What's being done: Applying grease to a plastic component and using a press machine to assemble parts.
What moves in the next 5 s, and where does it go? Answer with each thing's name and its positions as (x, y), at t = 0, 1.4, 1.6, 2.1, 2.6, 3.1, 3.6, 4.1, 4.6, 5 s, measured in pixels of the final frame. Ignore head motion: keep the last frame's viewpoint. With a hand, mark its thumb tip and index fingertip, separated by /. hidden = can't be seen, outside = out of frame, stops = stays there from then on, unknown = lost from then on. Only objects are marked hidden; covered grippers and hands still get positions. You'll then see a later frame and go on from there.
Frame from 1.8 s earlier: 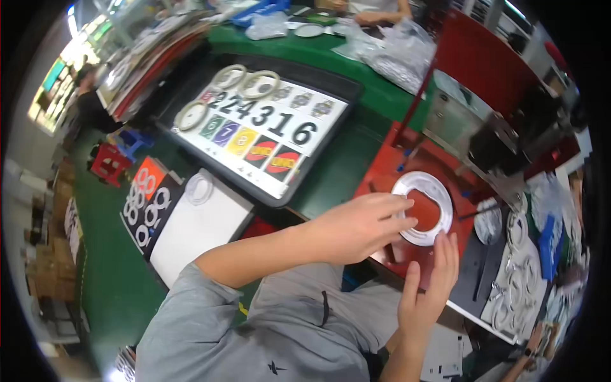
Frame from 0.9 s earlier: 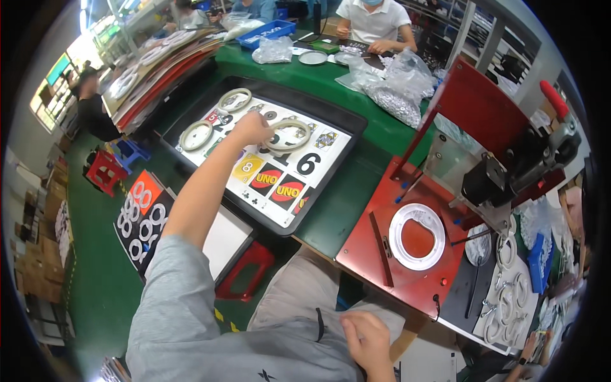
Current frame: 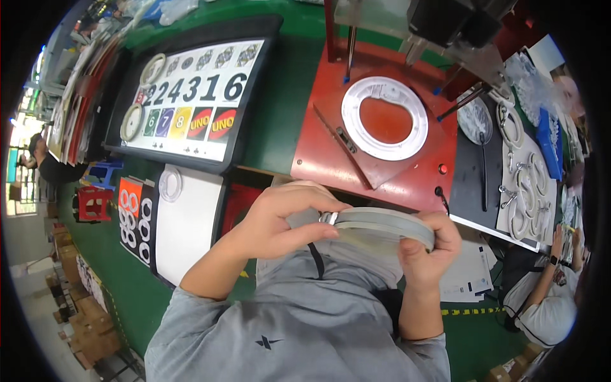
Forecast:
beige gear ring with grey strap: (382, 232) (402, 230) (400, 232) (398, 232) (413, 248) (408, 251) (399, 259) (391, 256) (392, 255) (384, 257)
left hand: (331, 231)/(342, 209) (369, 241)/(378, 217) (377, 245)/(386, 221) (368, 233)/(381, 211) (286, 235)/(289, 224) (304, 243)/(314, 231) (318, 236)/(310, 240) (319, 246)/(317, 241) (282, 229)/(269, 239) (312, 246)/(312, 247)
right hand: (395, 245)/(411, 230) (481, 235)/(456, 235) (477, 232)/(451, 235) (475, 240)/(453, 240) (449, 276)/(443, 255) (445, 284)/(442, 260) (400, 294)/(416, 272) (375, 283)/(394, 270) (402, 286)/(416, 271) (389, 285)/(402, 271)

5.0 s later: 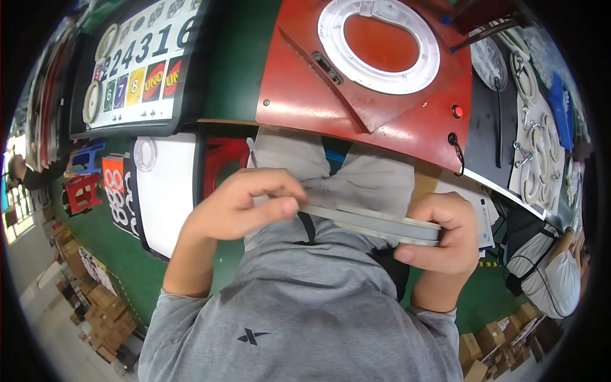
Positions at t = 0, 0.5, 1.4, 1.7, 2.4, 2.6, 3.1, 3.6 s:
beige gear ring with grey strap: (388, 226) (389, 222) (375, 227) (378, 225) (370, 221) (402, 233) (370, 227) (416, 244)
left hand: (295, 207)/(295, 206) (254, 173)/(249, 179) (270, 182)/(283, 162) (324, 213)/(357, 200) (369, 222)/(349, 226) (350, 223)/(347, 233) (362, 234)/(346, 233) (366, 237)/(360, 237)
right hand: (392, 258)/(409, 240) (399, 251)/(416, 234) (374, 254)/(393, 236) (406, 241)/(408, 232) (376, 234)/(394, 235) (475, 233)/(439, 242) (377, 235)/(392, 242) (478, 255)/(451, 251)

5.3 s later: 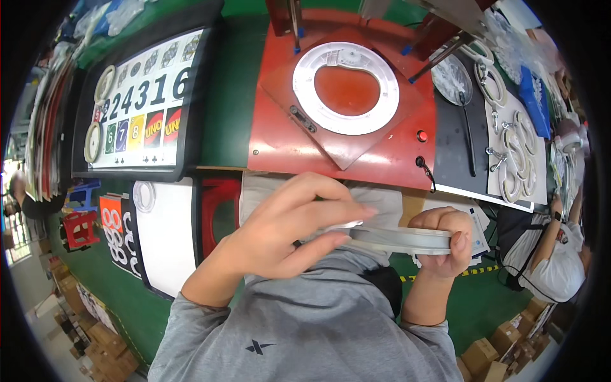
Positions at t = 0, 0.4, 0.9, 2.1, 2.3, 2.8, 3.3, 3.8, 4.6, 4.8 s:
beige gear ring with grey strap: (399, 240) (406, 236) (405, 229) (389, 232) (399, 235) (402, 228) (381, 210) (342, 210) (363, 222) (380, 237)
black grease brush: (469, 134) (469, 134) (469, 134) (469, 134) (469, 134) (469, 134) (469, 134) (474, 111) (472, 131) (456, 175)
left hand: (343, 237)/(362, 210) (343, 240)/(360, 217) (343, 233)/(345, 218) (341, 213)/(340, 211) (351, 220)/(356, 217) (351, 243)/(364, 210) (332, 229)/(333, 199) (295, 220)/(295, 193) (287, 201)/(297, 174) (300, 210)/(322, 185)
right hand: (461, 237)/(445, 256) (470, 231)/(446, 252) (462, 231)/(445, 250) (448, 234)/(439, 251) (453, 235)/(438, 253) (460, 211)/(436, 244) (458, 160)/(436, 168) (475, 125)/(479, 126) (488, 160)/(482, 149) (474, 203)/(472, 183)

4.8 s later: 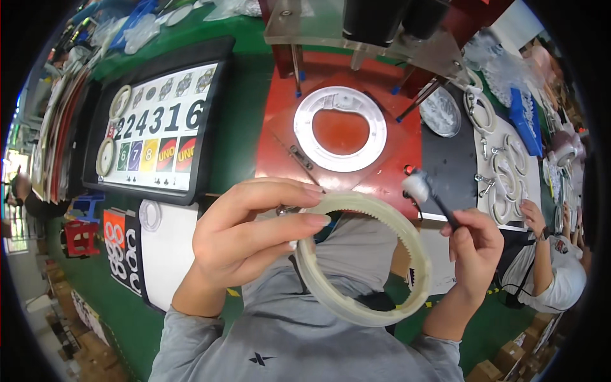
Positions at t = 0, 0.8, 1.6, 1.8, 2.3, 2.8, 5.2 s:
beige gear ring with grey strap: (363, 259) (336, 274) (325, 256) (316, 241) (329, 189) (350, 123) (320, 101)
black grease brush: (440, 204) (403, 249) (469, 157) (454, 151) (456, 164) stops
left hand: (296, 237)/(313, 216) (280, 251)/(295, 234) (270, 247)/(286, 232) (254, 230)/(268, 210) (278, 196)/(278, 169) (319, 124)/(301, 127) (358, 142)/(348, 109)
right hand: (457, 228)/(454, 211) (448, 285)/(444, 256) (473, 188)/(467, 177) (459, 171)/(462, 164) (439, 182)/(449, 177) (330, 164)/(342, 148) (530, 127)/(532, 106)

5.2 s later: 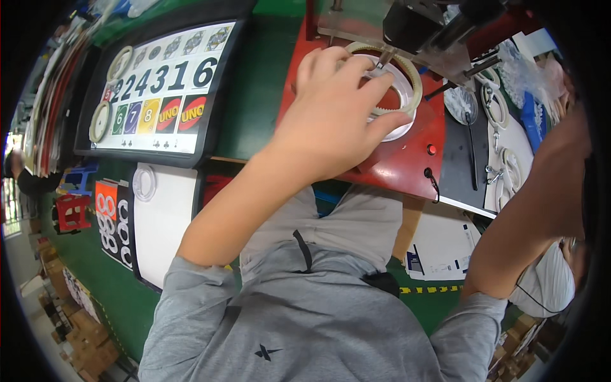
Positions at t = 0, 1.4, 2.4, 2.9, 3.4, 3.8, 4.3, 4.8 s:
beige gear ring with grey strap: (380, 81) (404, 103) (400, 103) (399, 102) (402, 110) (393, 116) (402, 117) (394, 119)
left hand: (411, 138)/(409, 98) (378, 150)/(384, 138) (355, 144)/(358, 139) (350, 165)/(364, 146) (347, 161)/(365, 139) (345, 146)/(351, 127) (372, 106)/(375, 89) (369, 100)/(376, 89)

